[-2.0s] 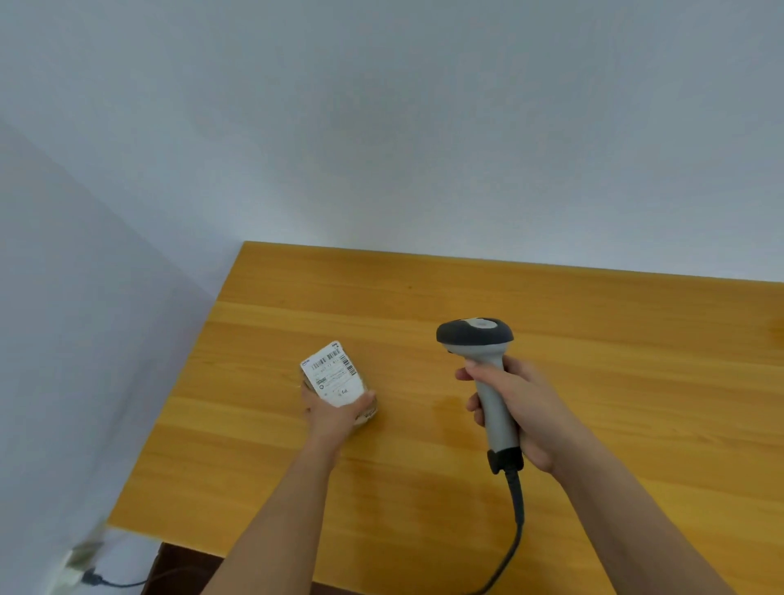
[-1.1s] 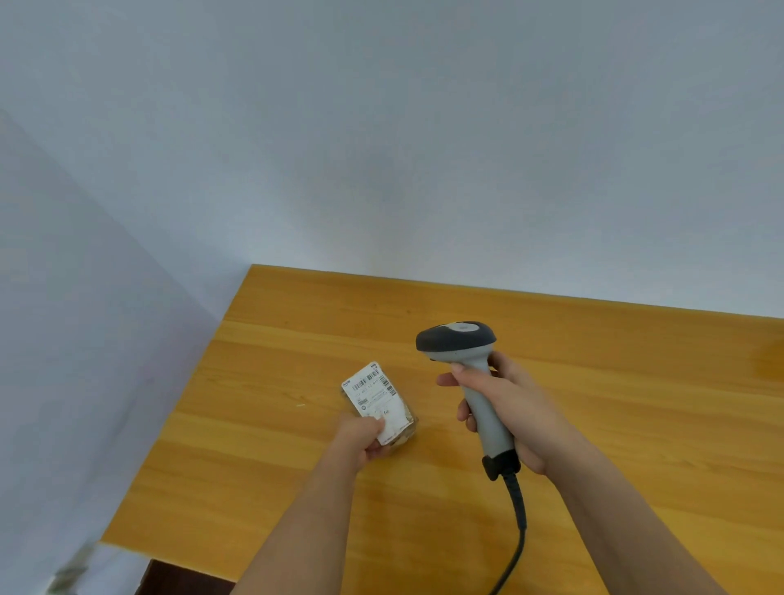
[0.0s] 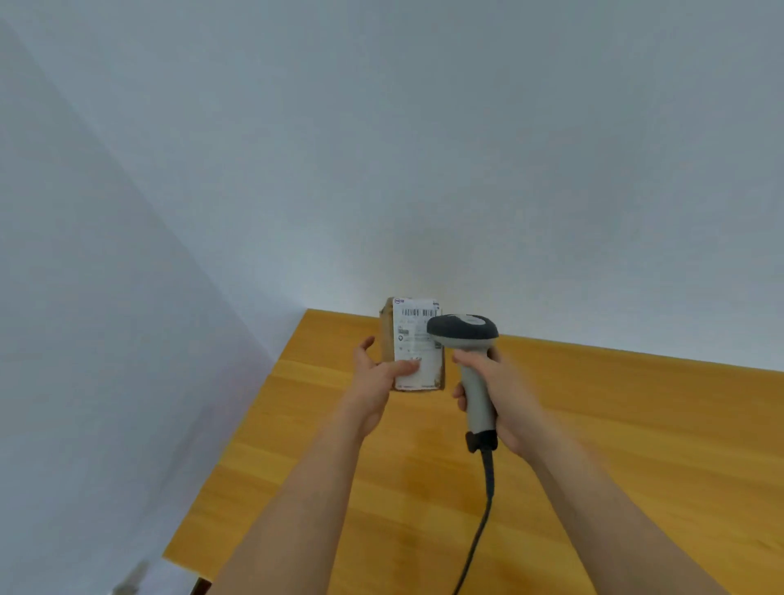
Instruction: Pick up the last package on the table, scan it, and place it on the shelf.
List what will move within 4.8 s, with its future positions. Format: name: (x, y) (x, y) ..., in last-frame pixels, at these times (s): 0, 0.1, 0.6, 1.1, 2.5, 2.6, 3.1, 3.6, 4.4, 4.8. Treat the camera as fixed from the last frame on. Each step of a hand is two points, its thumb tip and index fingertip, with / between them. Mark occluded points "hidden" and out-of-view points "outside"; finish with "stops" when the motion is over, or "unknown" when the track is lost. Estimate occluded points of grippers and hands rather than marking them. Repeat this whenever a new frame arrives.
small cardboard package with white label: (413, 343) (402, 324) (394, 299) (402, 305) hidden hidden hidden hidden hidden hidden
grey and black barcode scanner: (472, 366) (481, 340) (552, 319) (624, 335) hidden hidden hidden hidden hidden hidden
left hand: (415, 369)/(377, 337) (409, 349)/(367, 324) (405, 322)/(391, 313) (413, 332)/(391, 314) unknown
right hand: (449, 354)/(453, 347) (460, 326)/(457, 323) (528, 296)/(503, 312) (615, 309)/(558, 323) unknown

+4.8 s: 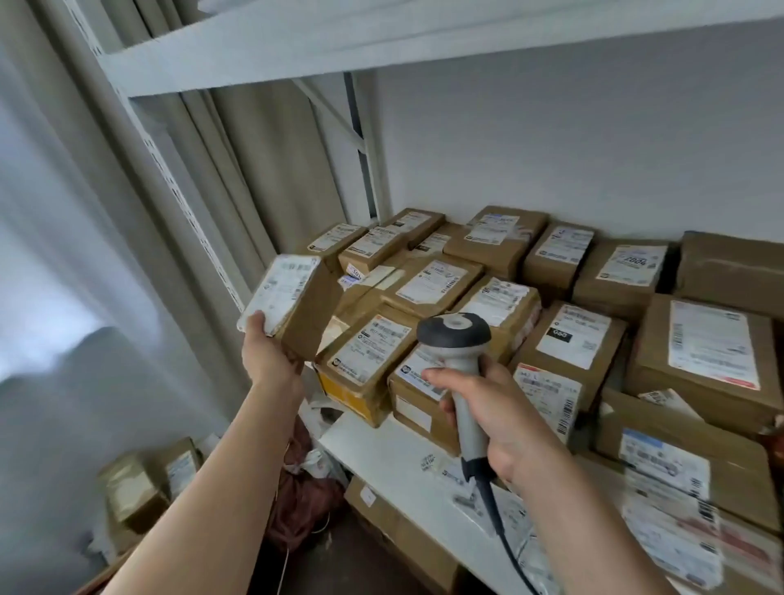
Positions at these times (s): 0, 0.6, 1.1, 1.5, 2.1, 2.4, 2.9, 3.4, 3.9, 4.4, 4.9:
small cardboard package with white label: (290, 304) (279, 306) (280, 304) (263, 300) (272, 294) (272, 290) (251, 300) hidden hidden hidden hidden
grey and black barcode scanner: (461, 377) (432, 368) (408, 369) (386, 374) (395, 375) (397, 373) (496, 436) hidden hidden hidden hidden
left hand: (262, 309)/(278, 318) (259, 311)/(266, 352) (264, 309)/(271, 347) (253, 306)/(262, 342) (269, 294)/(259, 327) (257, 306)/(257, 317) (358, 274)/(352, 257) unknown
right hand: (424, 369)/(432, 358) (399, 361)/(411, 349) (378, 371)/(390, 356) (358, 382)/(368, 370) (364, 381)/(379, 365) (365, 379)/(380, 364) (447, 434)/(475, 412) unknown

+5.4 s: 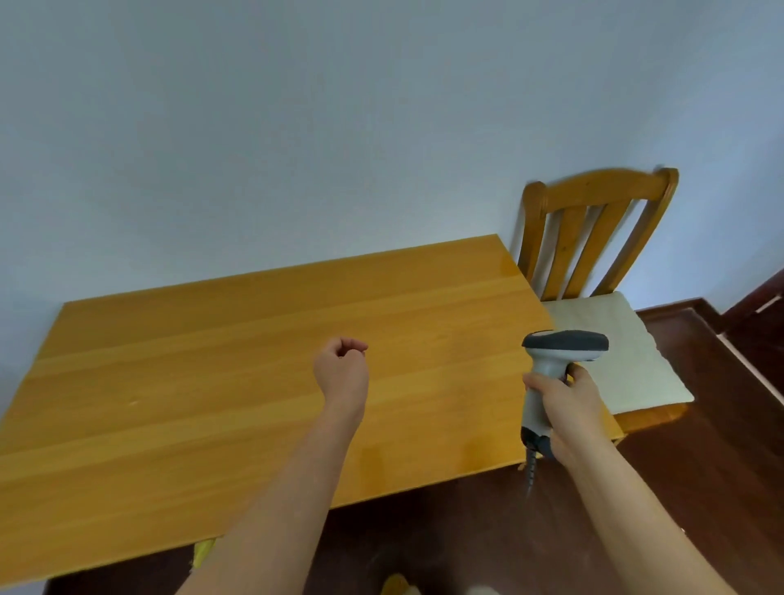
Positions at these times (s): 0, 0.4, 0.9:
grey and black barcode scanner: (551, 375) (506, 341) (479, 351)
left hand: (349, 365)/(366, 351) (372, 346)/(385, 342) (393, 356)/(403, 354)
right hand: (526, 369)/(546, 358) (502, 367)/(504, 346) (478, 371)/(484, 345)

